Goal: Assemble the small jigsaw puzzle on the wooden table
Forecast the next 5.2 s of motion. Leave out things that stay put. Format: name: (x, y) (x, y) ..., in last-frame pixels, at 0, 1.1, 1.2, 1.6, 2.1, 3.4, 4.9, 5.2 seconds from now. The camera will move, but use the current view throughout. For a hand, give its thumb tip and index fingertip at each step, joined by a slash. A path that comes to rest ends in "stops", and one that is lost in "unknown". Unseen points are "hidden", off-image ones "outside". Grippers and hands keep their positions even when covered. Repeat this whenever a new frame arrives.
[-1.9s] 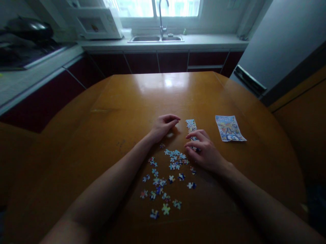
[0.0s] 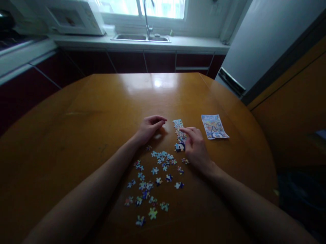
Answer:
left hand: (165, 122)/(166, 121) (165, 122)/(167, 121) (165, 123)/(167, 121) (166, 123)/(167, 122) (166, 123)/(167, 122) (166, 123)/(168, 122) (157, 117)/(157, 114) (157, 117)/(157, 114)
right hand: (188, 139)/(178, 132) (184, 142)/(176, 145) (186, 140)/(177, 141) (184, 139)/(178, 139) (181, 155)/(179, 161) (179, 152)/(176, 156) (180, 152)/(172, 154) (180, 157)/(173, 163)

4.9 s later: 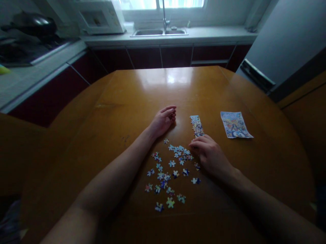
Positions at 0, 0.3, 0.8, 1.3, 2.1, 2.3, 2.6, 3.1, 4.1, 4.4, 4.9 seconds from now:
dark multicolored jigsaw piece: (185, 157) (185, 157) (185, 157) (186, 157) (187, 158) (187, 159) (187, 161) (211, 130) (205, 128) (201, 129) (192, 133)
left hand: (175, 111)/(175, 108) (175, 111)/(175, 108) (175, 111)/(175, 108) (175, 111)/(175, 108) (175, 111)/(176, 108) (175, 111)/(176, 109) (176, 111)/(176, 109) (176, 111)/(176, 109) (182, 115)/(182, 114) (189, 127)/(191, 122) (190, 132)/(191, 131)
right hand: (197, 147)/(188, 148) (196, 152)/(189, 157) (193, 151)/(190, 155) (187, 159)/(182, 155) (191, 162)/(186, 160) (189, 163)/(187, 164) (191, 160)/(189, 163) (212, 126)/(212, 125) (206, 127)/(203, 126) (202, 129)/(200, 128) (196, 133)/(195, 132)

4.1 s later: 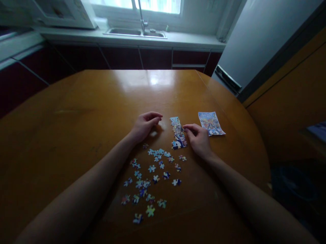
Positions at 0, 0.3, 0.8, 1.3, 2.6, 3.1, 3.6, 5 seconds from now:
dark multicolored jigsaw piece: (184, 129) (180, 131) (172, 136) (169, 128) (170, 131) (170, 132) (171, 133) (172, 133)
pale multicolored jigsaw piece: (171, 159) (171, 159) (171, 159) (171, 160) (185, 131) (187, 130) (187, 128) (181, 130)
left hand: (161, 119)/(162, 117) (169, 130)/(171, 125) (170, 135)/(171, 134) (167, 128)/(169, 127) (169, 130)/(170, 130) (170, 133)/(172, 132) stops
right hand: (185, 129)/(182, 128) (181, 131)/(180, 130) (175, 136)/(175, 134) (171, 161)/(173, 160) (185, 130)/(182, 129) (187, 127)/(185, 127) (187, 129)/(186, 125) (182, 132)/(180, 129)

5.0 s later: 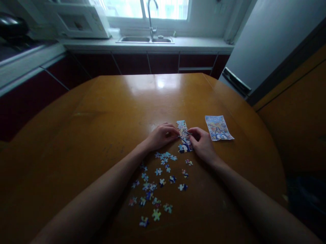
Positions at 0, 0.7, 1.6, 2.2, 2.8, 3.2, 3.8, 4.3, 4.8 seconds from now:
dark multicolored jigsaw piece: (179, 136) (178, 136) (177, 133) (176, 129) (179, 137) stops
pale multicolored jigsaw piece: (188, 133) (188, 133) (189, 133) (188, 133) (189, 133) (189, 133) (189, 133) (185, 135) (180, 139)
left hand: (179, 137)/(180, 136) (177, 137)/(180, 135) (176, 133)/(176, 133) (175, 131)/(177, 128) (179, 138)/(181, 136) (178, 139)/(181, 137) (176, 135)/(181, 136) stops
right hand: (189, 135)/(187, 132) (189, 135)/(187, 132) (189, 135)/(187, 132) (189, 135)/(187, 132) (190, 135)/(187, 132) (190, 135)/(187, 132) (190, 134)/(186, 132) (185, 136)/(184, 134) (180, 138)/(178, 137)

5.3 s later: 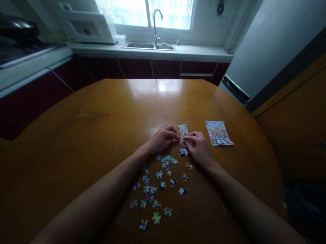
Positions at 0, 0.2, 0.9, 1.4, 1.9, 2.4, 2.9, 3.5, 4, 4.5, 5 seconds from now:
left hand: (172, 138)/(180, 141) (172, 138)/(179, 142) (171, 137)/(178, 142) (172, 139)/(181, 143) (171, 139)/(181, 143) (170, 138)/(180, 143) (172, 140)/(182, 142) (171, 134)/(178, 135) (165, 127)/(168, 125) (162, 124)/(163, 122) (162, 124)/(163, 121)
right hand: (185, 141)/(181, 140) (182, 143)/(180, 143) (183, 142)/(180, 142) (187, 143)/(180, 146) (188, 142)/(180, 145) (187, 142)/(180, 145) (186, 142)/(181, 144) (187, 142)/(181, 145) (188, 141)/(182, 141) (188, 141)/(183, 141) (177, 150)/(169, 146)

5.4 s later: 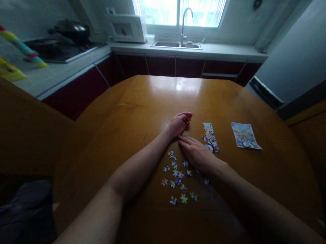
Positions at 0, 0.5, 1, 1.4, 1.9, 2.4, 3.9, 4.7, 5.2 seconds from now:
right hand: (185, 148)/(175, 141) (187, 152)/(177, 149) (191, 150)/(181, 147) (212, 145)/(206, 142) (221, 143)/(216, 141) (219, 145)/(214, 143) (214, 148)/(209, 147) (217, 158)/(213, 159) (222, 155)/(219, 157)

